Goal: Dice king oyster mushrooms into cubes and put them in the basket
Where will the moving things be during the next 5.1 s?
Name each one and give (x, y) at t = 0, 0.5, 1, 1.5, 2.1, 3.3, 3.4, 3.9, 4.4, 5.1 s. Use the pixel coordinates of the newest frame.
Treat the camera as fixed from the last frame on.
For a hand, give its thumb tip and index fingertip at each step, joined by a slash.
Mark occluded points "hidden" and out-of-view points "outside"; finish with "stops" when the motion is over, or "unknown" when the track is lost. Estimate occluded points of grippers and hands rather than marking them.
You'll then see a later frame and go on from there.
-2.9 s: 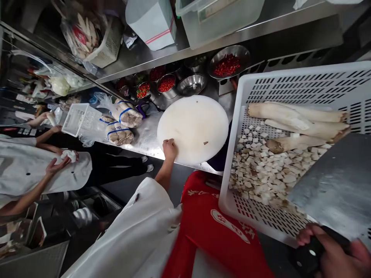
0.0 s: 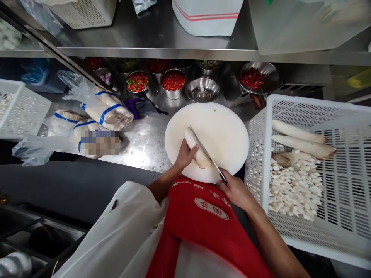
steel cleaver with black handle: (208, 154) (204, 153) (210, 148) (211, 148) (204, 151) (198, 137) (200, 140) (205, 153) (202, 151) (198, 144)
left hand: (198, 145)/(191, 138) (195, 146)/(183, 136) (192, 156)/(193, 146) (195, 162)/(194, 148) (196, 158)/(192, 147) (196, 158)/(194, 146) (196, 158)/(195, 146) (195, 160)/(193, 148) stops
right hand: (220, 179)/(216, 168) (221, 178)/(214, 168) (221, 175)/(217, 169) (229, 179)/(223, 170) (225, 185)/(217, 174) (206, 160)/(205, 158) (211, 165)/(209, 161) (226, 191)/(219, 182) (221, 183)/(216, 178) (210, 169)/(207, 160)

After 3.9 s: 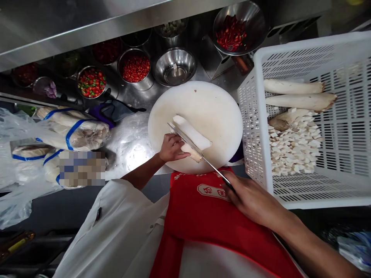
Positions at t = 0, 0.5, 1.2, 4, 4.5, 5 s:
steel cleaver with black handle: (196, 150) (193, 146) (187, 139) hidden hidden (204, 142)
king oyster mushroom: (190, 141) (190, 140) (189, 139) (187, 136) (171, 145) (193, 145)
left hand: (189, 156)/(183, 144) (190, 157)/(184, 145) (189, 158)/(183, 145) (185, 153)/(188, 143) (155, 173)/(157, 159) (183, 151)/(193, 141)
right hand: (228, 187)/(218, 178) (222, 177)/(215, 173) (207, 163)/(201, 153) unknown

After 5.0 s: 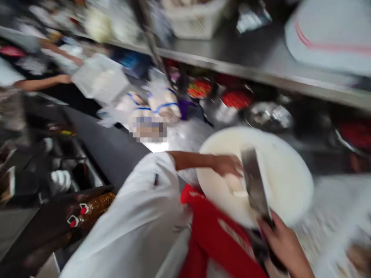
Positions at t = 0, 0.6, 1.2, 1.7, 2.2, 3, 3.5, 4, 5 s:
steel cleaver with black handle: (256, 189) (255, 179) (244, 184) (240, 188) (238, 182) (233, 174) (361, 222) (235, 193) (238, 174)
king oyster mushroom: (241, 181) (250, 173) (242, 173) (242, 174) (241, 173) (242, 171) (248, 175) (237, 107) (235, 171)
left hand: (227, 178)/(242, 178) (231, 173)/(242, 172) (229, 187)/(231, 180) (229, 187)/(231, 181) (227, 186)/(227, 181) (225, 184)/(226, 179) (251, 174)/(275, 176) (238, 120)/(235, 109) (225, 173)/(228, 160)
right hand: (258, 214)/(256, 206) (258, 224)/(258, 211) (251, 228)/(248, 212) (250, 235)/(246, 221) (251, 236)/(247, 219) (235, 214)/(233, 191) (288, 262)/(292, 263) (246, 239)/(237, 232) (245, 212)/(239, 205)

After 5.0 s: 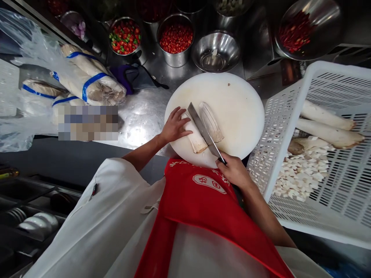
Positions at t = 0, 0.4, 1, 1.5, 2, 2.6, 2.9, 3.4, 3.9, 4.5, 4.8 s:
steel cleaver with black handle: (203, 130) (203, 130) (198, 133) (196, 130) (197, 131) (196, 135) (191, 134) (208, 129) (248, 150) (233, 127) (227, 125)
king oyster mushroom: (199, 130) (200, 129) (200, 131) (200, 129) (200, 128) (198, 127) (198, 127) (201, 128) (209, 120) (204, 121) (203, 120)
left hand: (192, 135)/(191, 122) (190, 136)/(189, 122) (194, 145)/(191, 134) (194, 145)/(191, 135) (192, 145)/(189, 135) (192, 145)/(190, 135) (189, 145)/(189, 135) (188, 138)/(190, 133) (205, 133)/(213, 107) (209, 134)/(205, 109) (211, 133)/(205, 109)
right hand: (218, 160)/(212, 157) (217, 162)/(211, 155) (215, 165)/(210, 156) (213, 160)/(211, 158) (213, 165)/(210, 159) (213, 166)/(209, 163) (202, 165)/(200, 153) (216, 175)/(211, 155) (239, 182)/(234, 176) (239, 159)/(234, 152) (233, 152)/(230, 154)

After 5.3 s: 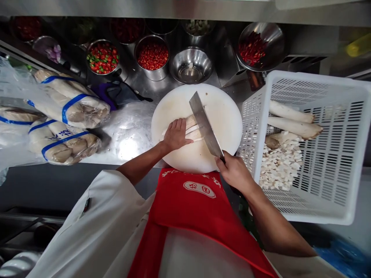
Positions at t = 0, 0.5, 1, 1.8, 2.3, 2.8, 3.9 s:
steel cleaver with black handle: (205, 126) (205, 125) (200, 120) (188, 119) (185, 119) (182, 122) (178, 124)
left hand: (193, 141)/(186, 120) (190, 141)/(183, 120) (187, 142)/(180, 122) (184, 144)/(177, 125) (181, 145)/(174, 127) (177, 146)/(171, 130) (172, 147)/(171, 138)
right hand: (217, 157)/(216, 156) (215, 156)/(214, 156) (210, 152)/(210, 153) (199, 147)/(199, 148) (194, 147)/(195, 148) (191, 149)/(192, 150) (186, 154)/(187, 155)

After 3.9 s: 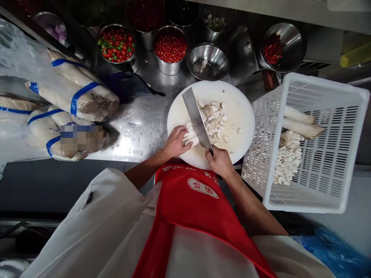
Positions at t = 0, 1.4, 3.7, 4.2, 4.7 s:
steel cleaver with black handle: (197, 120) (191, 127) (190, 151) (191, 136) (200, 137)
king oyster mushroom: (205, 124) (203, 124) hidden (204, 128) (196, 129)
left hand: (190, 142)/(189, 133) (188, 150)/(188, 146) unknown
right hand: (206, 150)/(205, 151) (202, 153)/(201, 155) (203, 167)/(198, 161) (198, 158)/(199, 163) unknown

